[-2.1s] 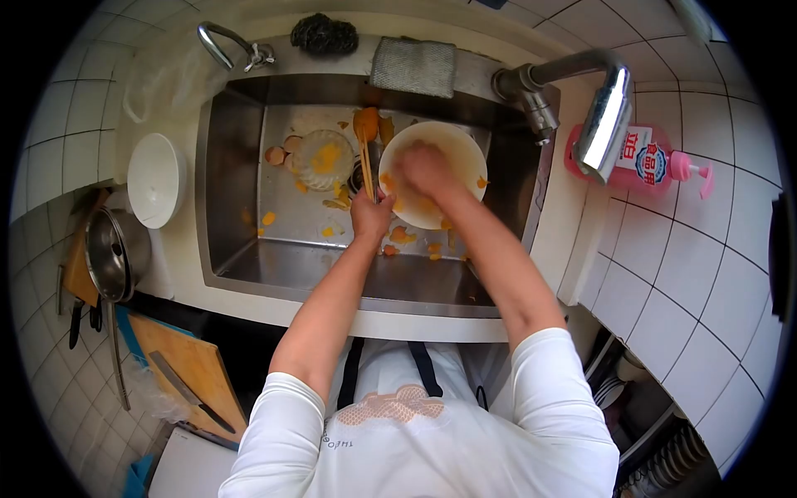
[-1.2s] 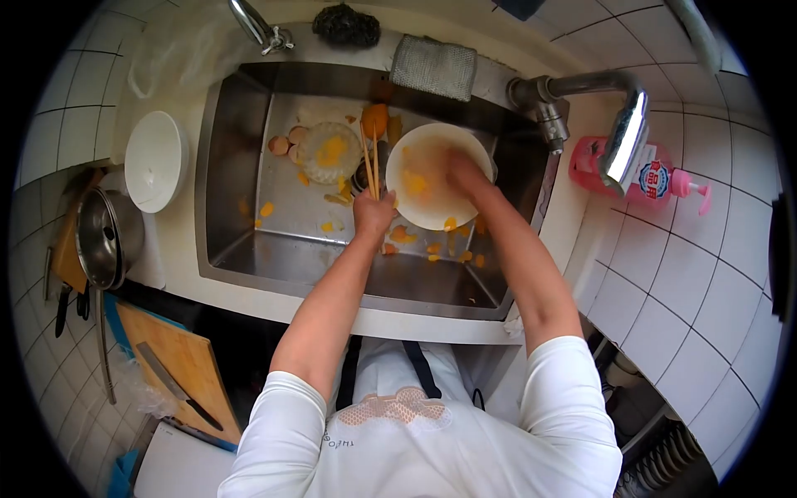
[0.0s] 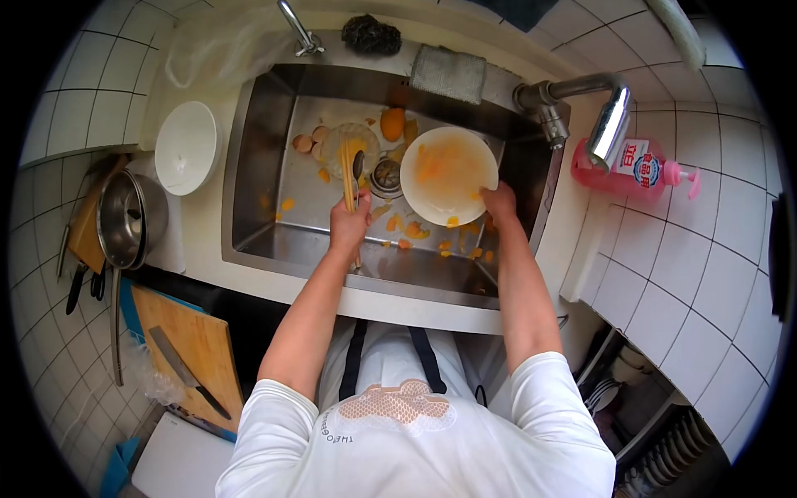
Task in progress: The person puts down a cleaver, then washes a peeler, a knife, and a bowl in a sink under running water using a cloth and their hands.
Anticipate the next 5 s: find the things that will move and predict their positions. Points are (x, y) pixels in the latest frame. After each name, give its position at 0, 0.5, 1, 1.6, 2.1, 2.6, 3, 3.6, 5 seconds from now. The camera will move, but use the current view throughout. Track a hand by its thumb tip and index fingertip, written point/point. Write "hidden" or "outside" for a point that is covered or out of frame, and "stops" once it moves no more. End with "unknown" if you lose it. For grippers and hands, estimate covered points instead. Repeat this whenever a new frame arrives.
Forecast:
large white bowl: (448, 177) (448, 179) (457, 188) (473, 175) (463, 179) (445, 190) (437, 187) (440, 191) (449, 177)
wooden chopsticks and metal spoon bunch: (351, 176) (334, 167) (336, 150) (352, 155) (342, 167) stops
left hand: (369, 197)/(371, 199) (334, 191)/(332, 194) (329, 177)/(326, 170) (337, 171)/(338, 163) (388, 178)/(374, 158) (408, 202)/(423, 175) (407, 210)/(411, 170) (406, 212)/(409, 179) (419, 204)/(420, 170)
right hand: (482, 189)/(487, 185) (473, 201)/(474, 199) (497, 197)/(496, 198) (496, 155)/(496, 154) (506, 185)/(507, 186) (494, 179)/(505, 167) (460, 204)/(456, 184) (566, 140)/(546, 142) (557, 136)/(557, 137)

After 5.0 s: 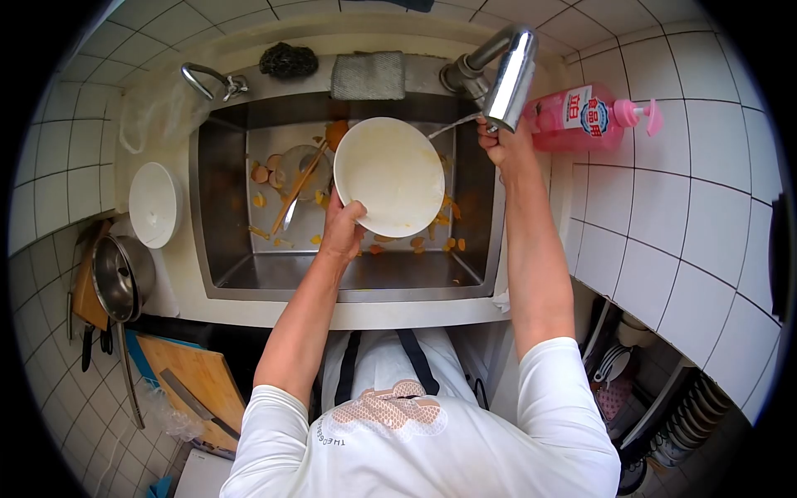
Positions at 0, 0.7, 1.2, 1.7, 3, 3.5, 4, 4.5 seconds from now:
large white bowl: (389, 177) (396, 194) (400, 207) (403, 211) (392, 207) (391, 209) (389, 209) (377, 202)
left hand: (362, 211)/(361, 177) (363, 221)/(369, 193) (362, 226)/(376, 210) (364, 216)/(375, 205) (357, 232)/(370, 215) (357, 232)/(370, 213) (352, 232)/(365, 211) (346, 229)/(355, 205)
right hand: (489, 107)/(490, 108) (431, 153)/(434, 150) (402, 165)/(409, 159) (391, 178)/(405, 166) (387, 168)/(393, 157) (381, 170)/(387, 163) (373, 168)/(374, 161) (394, 161)/(398, 161)

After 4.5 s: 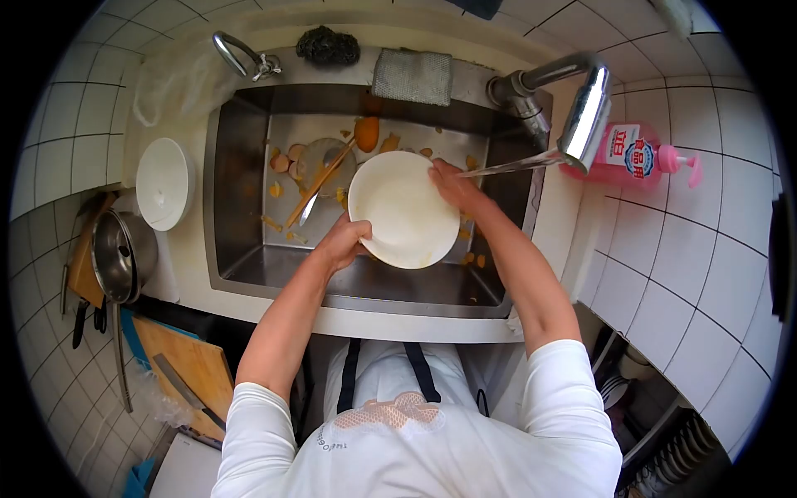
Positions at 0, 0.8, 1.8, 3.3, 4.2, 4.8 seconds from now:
large white bowl: (403, 209) (405, 204) (411, 206) (413, 226) (415, 216) (394, 213)
left hand: (370, 235)/(381, 209) (377, 234)/(380, 202) (369, 223)/(384, 204) (376, 255)/(385, 223) (379, 250)/(388, 216) (352, 243)/(366, 208)
right hand: (425, 168)/(428, 168) (437, 188)/(448, 184) (499, 170)/(504, 158) (393, 181)/(398, 172) (415, 171)/(415, 164) (395, 166)/(400, 155)

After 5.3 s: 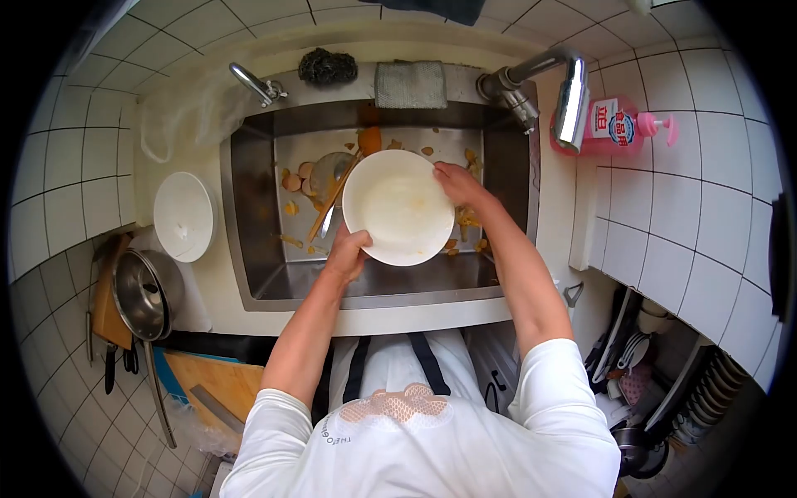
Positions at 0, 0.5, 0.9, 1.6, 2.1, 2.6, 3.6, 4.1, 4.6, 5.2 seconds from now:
left hand: (368, 241)/(372, 209) (375, 242)/(378, 210) (377, 241)/(377, 209) (383, 247)/(379, 212) (377, 247)/(374, 213) (374, 245)/(370, 211) (376, 241)/(373, 206) (380, 241)/(368, 200) stops
right hand: (429, 167)/(428, 171) (425, 158)/(426, 164) (430, 170)/(432, 169) (448, 188)/(445, 192) (434, 169)/(428, 177) (446, 192)/(438, 202) (428, 169)/(428, 169) (440, 195)/(438, 199) (443, 199)/(432, 210) (431, 204)/(438, 206)

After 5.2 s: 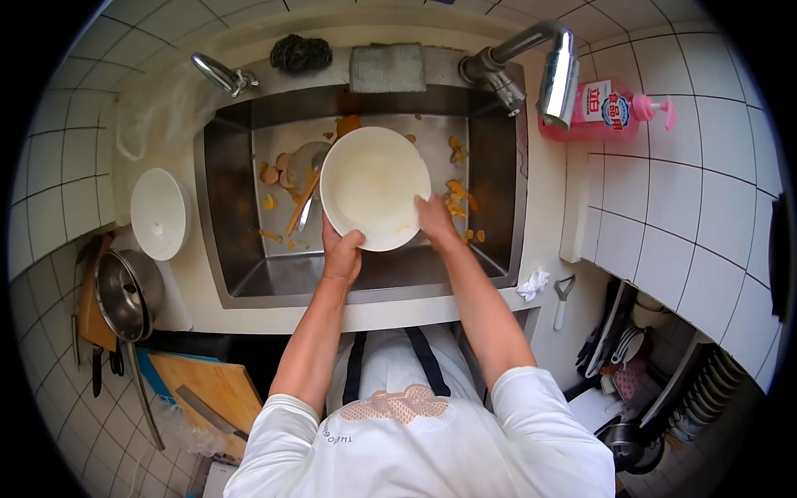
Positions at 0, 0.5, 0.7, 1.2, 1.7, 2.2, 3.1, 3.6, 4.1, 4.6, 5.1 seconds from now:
large white bowl: (376, 188) (378, 189) (375, 188) (382, 182) (381, 197) (387, 208) (394, 209) (393, 214) (406, 227) (400, 220) (402, 220)
left hand: (359, 238)/(343, 194) (367, 239)/(346, 194) (366, 235)/(343, 191) (345, 197)/(340, 180) (338, 219)/(350, 187) (345, 233)/(360, 206) unknown
right hand: (411, 193)/(420, 196) (413, 195)/(422, 190) (409, 185)/(419, 177) (415, 197)/(412, 184) (435, 180)/(432, 170) (413, 156)/(410, 153) (397, 151)/(398, 149) (419, 165)/(419, 164) (394, 173)/(387, 169) (421, 177)/(416, 159) (401, 170)/(392, 151)

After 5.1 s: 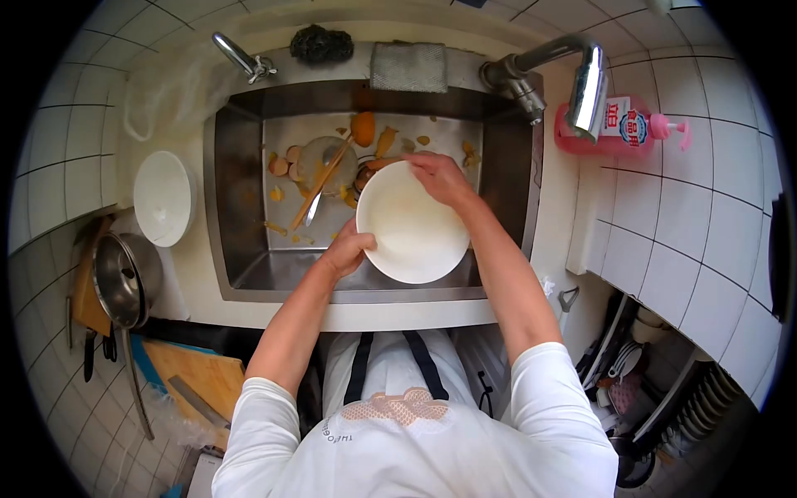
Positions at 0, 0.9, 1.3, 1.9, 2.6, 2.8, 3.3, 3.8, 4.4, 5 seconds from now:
large white bowl: (413, 222) (407, 209) (413, 211) (409, 211) (397, 196) (405, 194) (402, 201) stops
left hand: (371, 247)/(386, 213) (372, 242)/(380, 204) (376, 243)/(384, 205) (373, 238)/(381, 204) (371, 228)/(378, 198) (372, 226)/(375, 195) (369, 232)/(377, 199) (370, 234)/(379, 201) (369, 233)/(375, 196) (370, 237)/(374, 194)
right hand: (416, 170)/(407, 150) (443, 192)/(453, 166) (422, 178)/(428, 159) (409, 183)/(412, 167) (421, 181)/(439, 154) (382, 175)/(396, 142) (440, 182)/(423, 156) (440, 182)/(426, 161) (444, 197)/(438, 186) (449, 229)/(448, 223)

